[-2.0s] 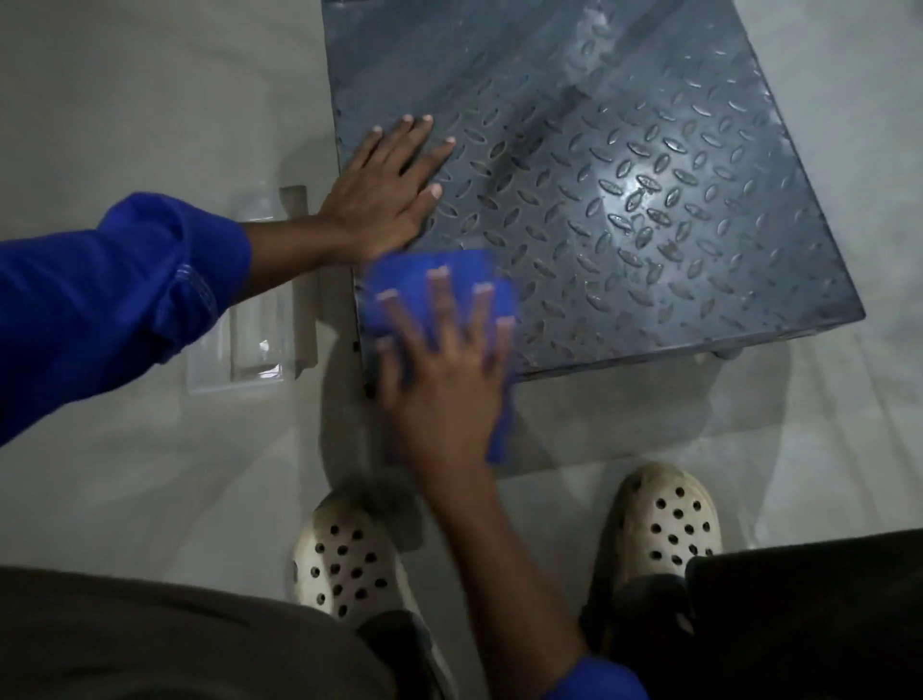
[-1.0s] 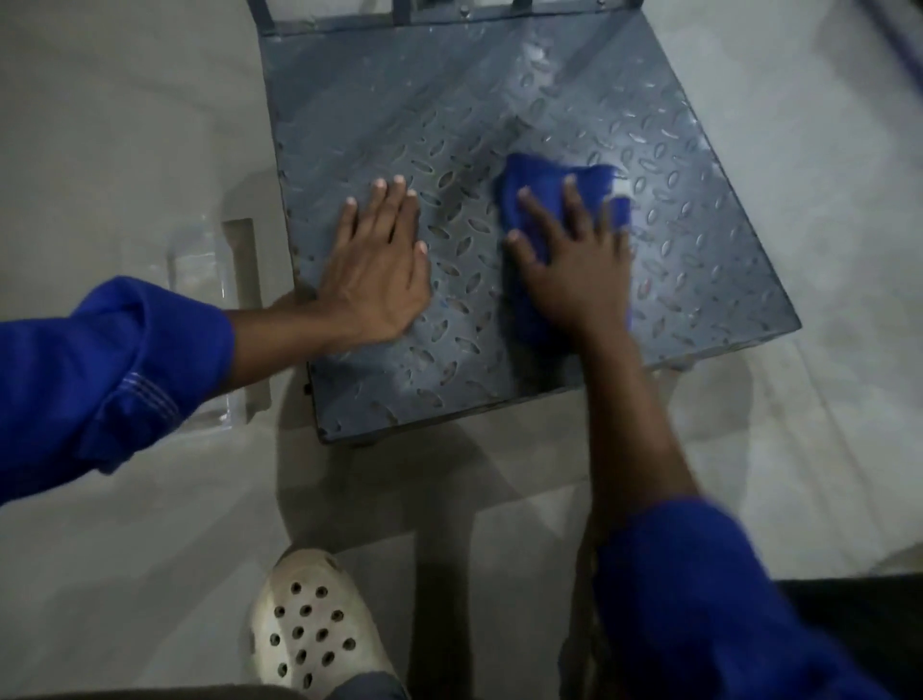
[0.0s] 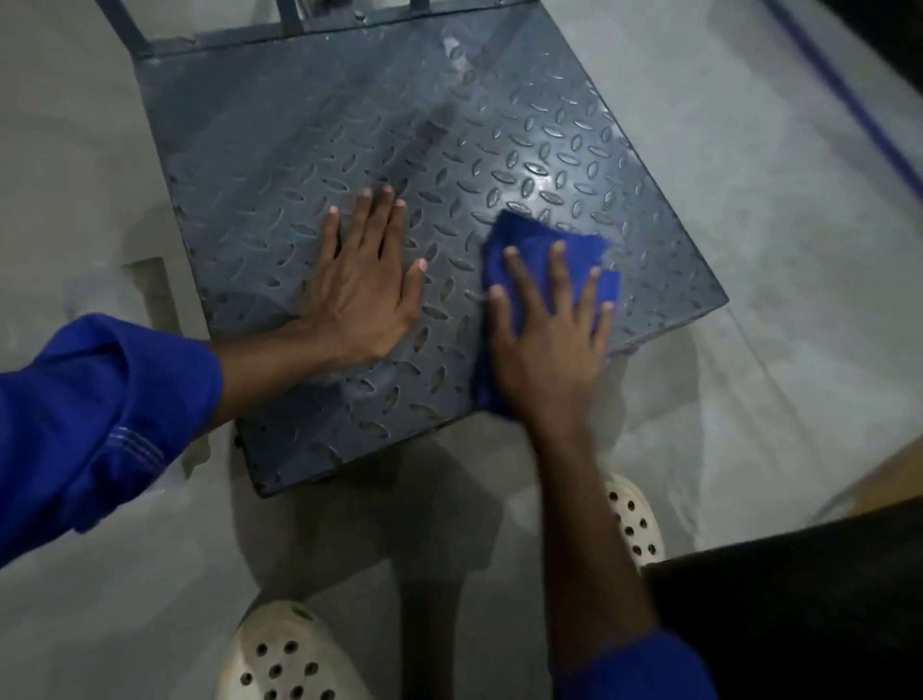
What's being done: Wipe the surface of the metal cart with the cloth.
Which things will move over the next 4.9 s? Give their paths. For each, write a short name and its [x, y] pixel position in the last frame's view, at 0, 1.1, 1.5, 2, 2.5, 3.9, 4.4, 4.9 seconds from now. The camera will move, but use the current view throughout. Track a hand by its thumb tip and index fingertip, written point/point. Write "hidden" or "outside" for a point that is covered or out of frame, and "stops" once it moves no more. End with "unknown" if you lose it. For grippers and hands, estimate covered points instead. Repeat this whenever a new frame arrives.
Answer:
blue cloth: [545, 307] [585, 292] [603, 276] [587, 228] [560, 155] [445, 78] [448, 174] [500, 261]
left hand: [418, 252]/[392, 191] [476, 239]/[465, 183] [474, 236]/[467, 183] [466, 212]/[448, 158] [431, 158]/[410, 108] [378, 92]/[346, 47] [359, 144]/[334, 94] [362, 190]/[338, 139]
right hand: [501, 284]/[524, 242] [542, 273]/[569, 230] [564, 251]/[584, 211] [551, 199]/[567, 163] [527, 134]/[537, 101] [409, 60]/[409, 35] [420, 186]/[403, 147] [473, 259]/[474, 212]

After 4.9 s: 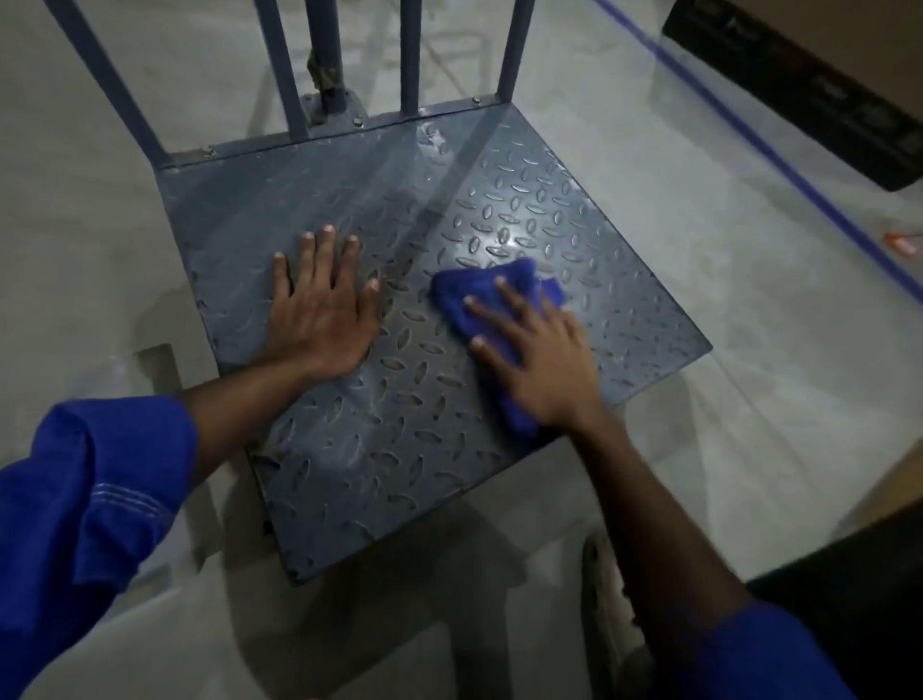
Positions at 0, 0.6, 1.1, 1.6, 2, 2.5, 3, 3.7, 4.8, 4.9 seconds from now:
blue cloth: [505, 329] [557, 305] [516, 278] [443, 230] [411, 234] [414, 166] [255, 225] [443, 263] [302, 476] [288, 419]
left hand: [372, 273]/[346, 229] [323, 281]/[285, 235] [315, 263]/[278, 221] [309, 252]/[275, 210] [295, 250]/[270, 207] [297, 254]/[265, 211] [324, 357]/[271, 305] [258, 296]/[252, 246] stops
right hand: [481, 329]/[476, 286] [522, 292]/[535, 257] [473, 268]/[486, 234] [408, 232]/[413, 197] [379, 234]/[379, 197] [373, 162]/[380, 137] [234, 244]/[207, 222] [399, 258]/[403, 225] [228, 498]/[224, 445] [215, 441]/[214, 392]

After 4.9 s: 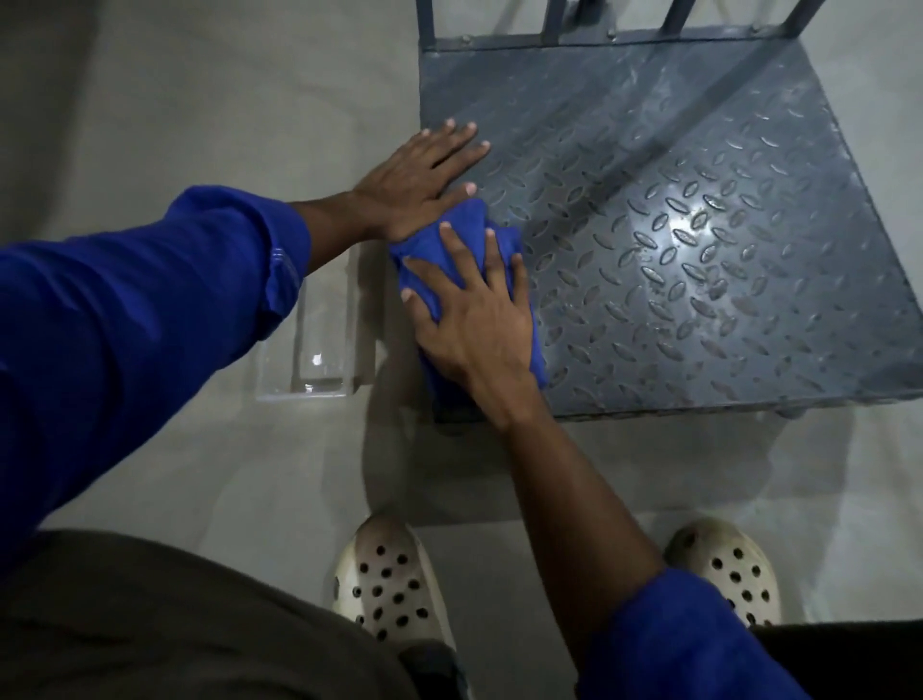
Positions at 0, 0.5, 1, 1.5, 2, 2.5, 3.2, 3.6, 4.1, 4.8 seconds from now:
blue cloth: [466, 296] [580, 269] [495, 199] [453, 214] [467, 187] [430, 132] [429, 162] [436, 192] [427, 137] [422, 162]
left hand: [475, 183]/[482, 138] [463, 241]/[466, 188] [463, 447]/[462, 381] [452, 410]/[465, 372] [501, 313]/[488, 273] [515, 296]/[496, 247] [510, 290]/[491, 246] [506, 287]/[488, 245] [476, 252]/[484, 216] [486, 267]/[488, 224]
right hand: [412, 290]/[418, 254] [537, 261]/[551, 220] [461, 223]/[448, 176] [440, 247]/[409, 209] [459, 214]/[434, 178] [391, 115]/[405, 128] [393, 152]/[399, 153] [404, 207]/[406, 196] [406, 145]/[406, 142] [405, 181]/[394, 168]

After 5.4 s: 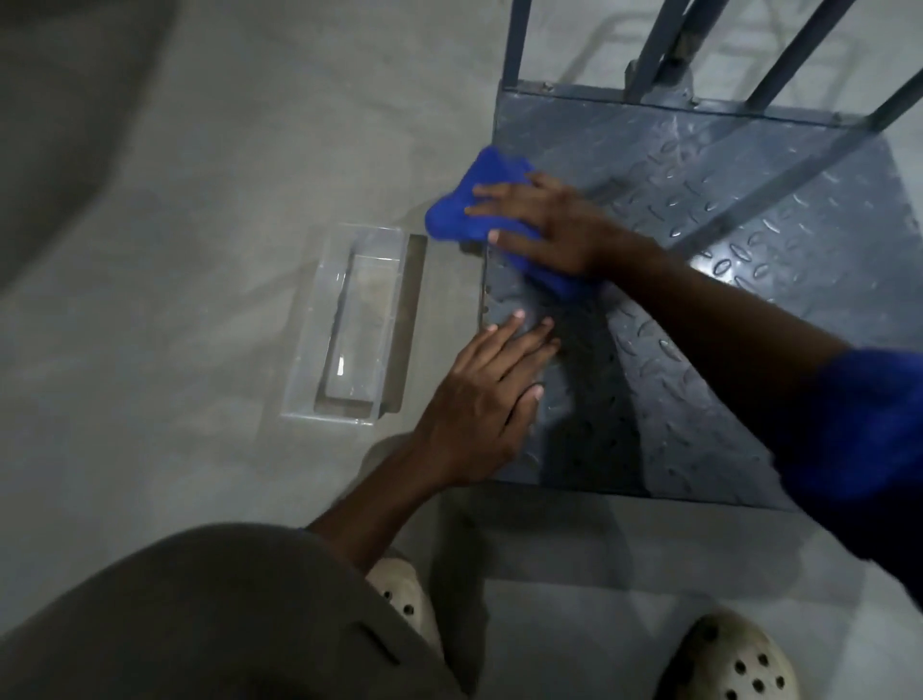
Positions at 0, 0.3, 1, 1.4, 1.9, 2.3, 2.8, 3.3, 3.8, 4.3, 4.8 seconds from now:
blue cloth: [500, 217] [493, 291] [492, 277] [494, 285] [602, 394] [516, 407] [516, 408] [510, 423] [502, 453] [647, 437] [666, 435]
left hand: [535, 375]/[548, 328] [527, 429]/[542, 378] [492, 464]/[519, 418] [488, 469]/[507, 421] [488, 295]/[521, 257] [463, 277]/[530, 244] [497, 270]/[527, 229] [517, 261]/[545, 215] [511, 260]/[535, 215] [507, 280]/[520, 229] [518, 300]/[532, 246]
right hand: [490, 230]/[467, 204] [468, 315]/[461, 304] [465, 300]/[460, 283] [473, 299]/[463, 275] [560, 386]/[577, 342] [454, 406]/[460, 351] [456, 401]/[474, 345] [449, 416]/[472, 355] [446, 475]/[451, 410] [598, 431]/[633, 394] [633, 426]/[663, 394]

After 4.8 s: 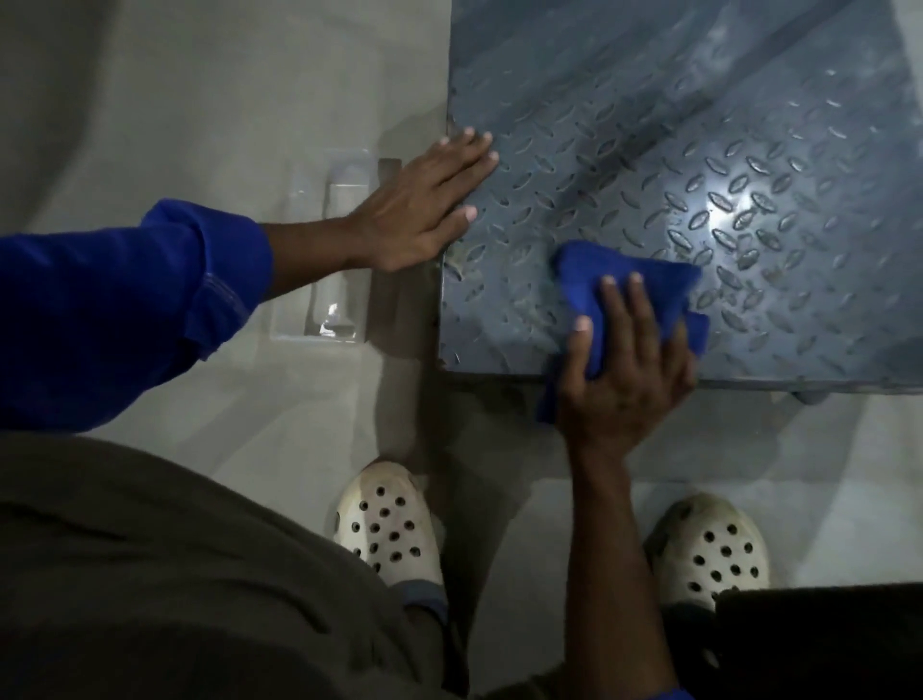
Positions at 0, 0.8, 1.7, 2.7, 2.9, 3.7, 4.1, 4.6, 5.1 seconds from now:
blue cloth: [626, 320] [580, 319] [754, 335] outside outside [899, 212] [891, 176] [881, 115] [873, 82]
left hand: [478, 203]/[490, 146] [544, 240]/[544, 177] [672, 297]/[683, 234] [783, 319]/[796, 242] [782, 318]/[795, 240] [825, 220]/[823, 143] [791, 141]/[775, 71] [783, 142]/[771, 73] [781, 144]/[768, 73]
right hand: [593, 314]/[623, 281] [532, 308]/[572, 265] [725, 315]/[769, 284] outside [909, 319]/outside [913, 150]/outside [884, 125]/[920, 93] [868, 69]/[905, 39] [865, 36]/[895, 9]

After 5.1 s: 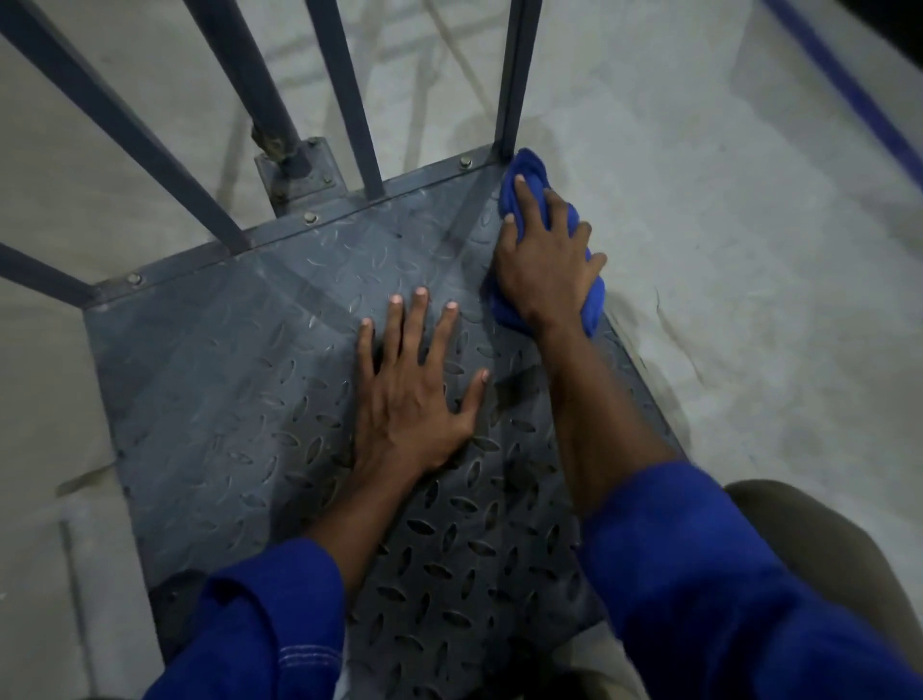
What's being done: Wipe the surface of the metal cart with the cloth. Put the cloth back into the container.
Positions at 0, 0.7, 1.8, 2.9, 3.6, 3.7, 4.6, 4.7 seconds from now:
blue cloth: [545, 245] [562, 291] [399, 552] [436, 534] [430, 535] [432, 539] [51, 688] outside
left hand: [481, 364]/[442, 294] [483, 364]/[445, 295] [344, 549]/[327, 460] [397, 514]/[422, 473] [413, 563]/[448, 499] [410, 564]/[446, 511] outside/[49, 646] outside
right hand: [516, 216]/[532, 179] [533, 264]/[558, 228] [398, 561]/[426, 481] [394, 624]/[425, 549] [431, 624]/[433, 556] [436, 624]/[434, 556] outside outside

